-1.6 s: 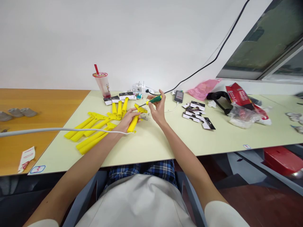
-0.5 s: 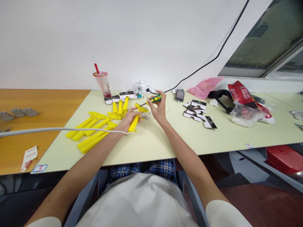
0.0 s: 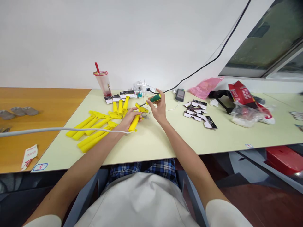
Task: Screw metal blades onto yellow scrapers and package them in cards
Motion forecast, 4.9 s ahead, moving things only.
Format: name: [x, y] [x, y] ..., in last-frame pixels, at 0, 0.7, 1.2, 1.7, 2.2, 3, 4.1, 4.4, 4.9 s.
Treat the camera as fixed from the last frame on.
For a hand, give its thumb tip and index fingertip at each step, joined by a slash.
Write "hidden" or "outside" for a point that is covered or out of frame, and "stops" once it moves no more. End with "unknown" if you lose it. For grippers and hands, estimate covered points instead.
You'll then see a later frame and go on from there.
yellow scraper with metal blade: [137, 118] [138, 118] [137, 117] [138, 117] [137, 116] [130, 109] [135, 115] stops
green and yellow screwdriver: [152, 100] [157, 101] [153, 99] [155, 98] [158, 97] [154, 102] [158, 98] stops
left hand: [142, 112]/[138, 108] [146, 113]/[140, 108] [144, 111]/[138, 107] [145, 112]/[140, 107] [142, 111]/[137, 106] [134, 106]/[132, 93] [140, 108]/[137, 102] [141, 109]/[139, 103] [141, 110]/[139, 107]
right hand: [147, 100]/[155, 88] [152, 96]/[161, 95] [149, 99]/[155, 94] [150, 98]/[157, 95] [154, 97]/[161, 92] [148, 99]/[154, 97] [156, 95]/[161, 93] stops

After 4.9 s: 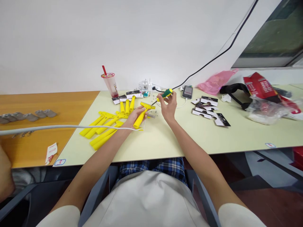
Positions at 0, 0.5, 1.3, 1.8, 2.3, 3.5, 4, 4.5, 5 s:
right hand: [159, 94]/[165, 90] [159, 94]/[165, 91] [158, 95]/[165, 91] [159, 95]/[165, 92] [158, 95]/[165, 92] [160, 94]/[166, 92] [160, 94]/[166, 91] [163, 93]/[168, 93] [165, 92]/[170, 99]

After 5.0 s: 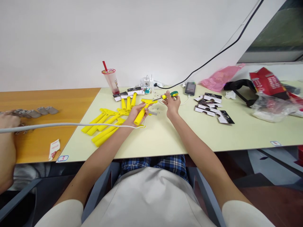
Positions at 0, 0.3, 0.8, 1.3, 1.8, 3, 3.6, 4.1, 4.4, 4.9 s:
green and yellow screwdriver: [168, 96] [169, 94] [167, 93] [164, 94] [164, 97] [173, 97] [171, 97] [164, 101] [163, 102] [162, 101]
left hand: [147, 105]/[146, 101] [148, 105]/[147, 101] [150, 105]/[147, 100] [149, 107]/[145, 102] [150, 106]/[147, 101] [153, 108]/[151, 103] [152, 108]/[150, 103] [150, 110]/[145, 105] [148, 110]/[142, 106] [145, 108]/[141, 104]
right hand: [167, 88]/[172, 95] [168, 88]/[174, 94] [163, 91]/[173, 85] [163, 94]/[169, 83] [159, 93]/[166, 89] [176, 85]/[178, 89] [173, 87]/[175, 87] [162, 100]/[169, 91] [161, 101]/[165, 95] [160, 102]/[164, 98]

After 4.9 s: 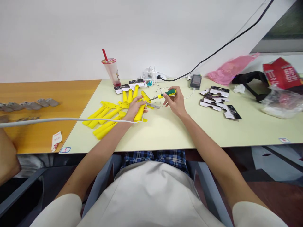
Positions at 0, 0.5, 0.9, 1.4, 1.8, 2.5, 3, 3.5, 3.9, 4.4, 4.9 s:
left hand: [147, 101]/[143, 97] [147, 102]/[143, 98] [148, 102]/[143, 98] [148, 102]/[143, 98] [151, 104]/[145, 98] [150, 104]/[144, 99] [152, 105]/[146, 100] [151, 104]/[145, 99] [150, 104]/[145, 98] [152, 104]/[146, 98] [153, 105]/[147, 99]
right hand: [164, 95]/[168, 90] [165, 94]/[169, 90] [167, 93]/[170, 85] [164, 95]/[168, 85] [166, 95]/[170, 83] [164, 94]/[169, 85] [165, 94]/[170, 83] [165, 95]/[169, 84] [164, 95]/[171, 82] [166, 96]/[171, 80] [164, 96]/[171, 79]

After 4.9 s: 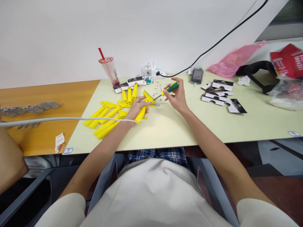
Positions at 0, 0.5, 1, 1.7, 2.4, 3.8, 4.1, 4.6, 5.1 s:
green and yellow screwdriver: [167, 90] [168, 91] [167, 91] [167, 90] [166, 88] [167, 89] [169, 88] [170, 87] [176, 82]
left hand: [152, 103]/[146, 97] [152, 103]/[146, 98] [152, 103]/[146, 99] [151, 102]/[145, 98] [150, 102]/[144, 97] [147, 100]/[143, 94] [147, 99]/[143, 93] [146, 101]/[143, 92] [149, 99]/[145, 89]
right hand: [164, 93]/[171, 75] [163, 93]/[169, 78] [163, 92]/[168, 79] [163, 92]/[169, 80] [163, 92]/[169, 83] [161, 93]/[171, 93] [160, 93]/[172, 93] [161, 91]/[174, 93] [167, 86]/[177, 90]

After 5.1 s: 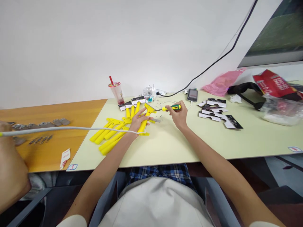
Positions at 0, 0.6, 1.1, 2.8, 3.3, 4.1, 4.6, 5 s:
yellow scraper with metal blade: [145, 119] [148, 118] [143, 111] [153, 112] [159, 88] [144, 108] [130, 103] [134, 104]
green and yellow screwdriver: [169, 108] [170, 109] [174, 105] [155, 121] [158, 126] [158, 126] hidden hidden
black and white packaging card: [216, 102] [216, 102] [216, 102] [216, 102] [205, 100] [179, 94] [147, 117] [148, 115]
left hand: [150, 117]/[147, 108] [153, 117]/[150, 108] [145, 112]/[142, 101] [156, 116]/[153, 103] [163, 97]/[158, 82] [144, 101]/[142, 99] [131, 98]/[124, 98] [139, 104]/[133, 101]
right hand: [166, 106]/[175, 108] [165, 107]/[175, 109] [175, 98]/[181, 105] [154, 125]/[149, 123] unknown

